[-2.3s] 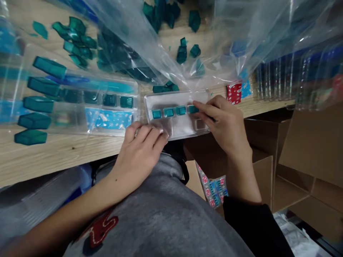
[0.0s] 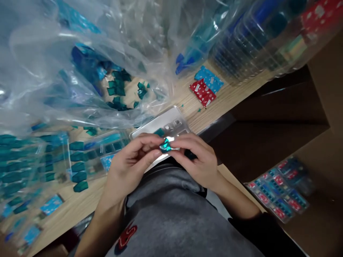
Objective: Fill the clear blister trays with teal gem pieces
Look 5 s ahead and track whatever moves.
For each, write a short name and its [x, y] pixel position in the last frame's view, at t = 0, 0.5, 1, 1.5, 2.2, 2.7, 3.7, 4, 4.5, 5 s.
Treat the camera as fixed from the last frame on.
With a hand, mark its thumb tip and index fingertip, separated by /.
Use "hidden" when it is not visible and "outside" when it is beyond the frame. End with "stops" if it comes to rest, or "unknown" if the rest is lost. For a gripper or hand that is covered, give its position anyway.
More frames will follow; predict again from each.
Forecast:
teal gem piece: [166, 146] [165, 140] [170, 129] [169, 128] stops
teal gem piece: [190, 153] [196, 148] [207, 138] [183, 136] [150, 163] [144, 168] [163, 155] [174, 123] stops
left hand: [163, 149]/[165, 141] [160, 143]/[164, 135] [169, 133]/[174, 128] [175, 147]/[180, 131] [159, 161]/[160, 161] [154, 162]/[157, 158] [161, 166]/[164, 157] [163, 158]/[164, 156] [160, 158]/[165, 159] [161, 153]/[165, 157]
right hand: [168, 151]/[165, 150] [179, 145]/[179, 149] [203, 124]/[198, 121] [185, 144]/[172, 121] [167, 164]/[152, 151] [166, 161]/[140, 157] [177, 151]/[163, 142] [184, 122]/[169, 120] [181, 122]/[170, 117] [199, 138]/[191, 131]

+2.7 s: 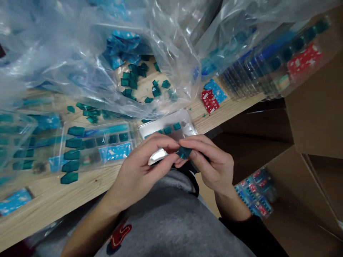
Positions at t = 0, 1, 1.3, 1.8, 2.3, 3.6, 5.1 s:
clear blister tray: [167, 131] [167, 131] [167, 131] [167, 131] [168, 133] [143, 178] [37, 157]
teal gem piece: [177, 126] [177, 126] [177, 126] [177, 126] [176, 126] [145, 151] [32, 143]
teal gem piece: [184, 152] [184, 148] [187, 122] [185, 122] [185, 122] [167, 147] [33, 130]
left hand: [174, 153]/[180, 149] [173, 160]/[175, 152] [168, 155]/[167, 153] [164, 154]/[168, 157] [166, 149]/[168, 154] [108, 211]/[123, 209] [129, 188]/[125, 189]
right hand: [187, 153]/[177, 144] [188, 148]/[180, 137] [193, 123]/[180, 120] [191, 122]/[181, 117] [203, 140]/[197, 133] [186, 175]/[183, 160] [126, 202]/[116, 182]

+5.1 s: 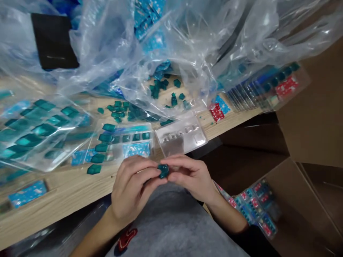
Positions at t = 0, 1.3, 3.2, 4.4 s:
teal gem piece: [163, 171] [164, 173] [163, 138] [125, 142]
left hand: [163, 172]/[160, 172] [153, 168]/[163, 166] [40, 169]/[37, 158] [9, 143]/outside
right hand: [165, 180]/[162, 161] [158, 176]/[155, 159] [164, 141]/[159, 139] [142, 116]/[112, 101]

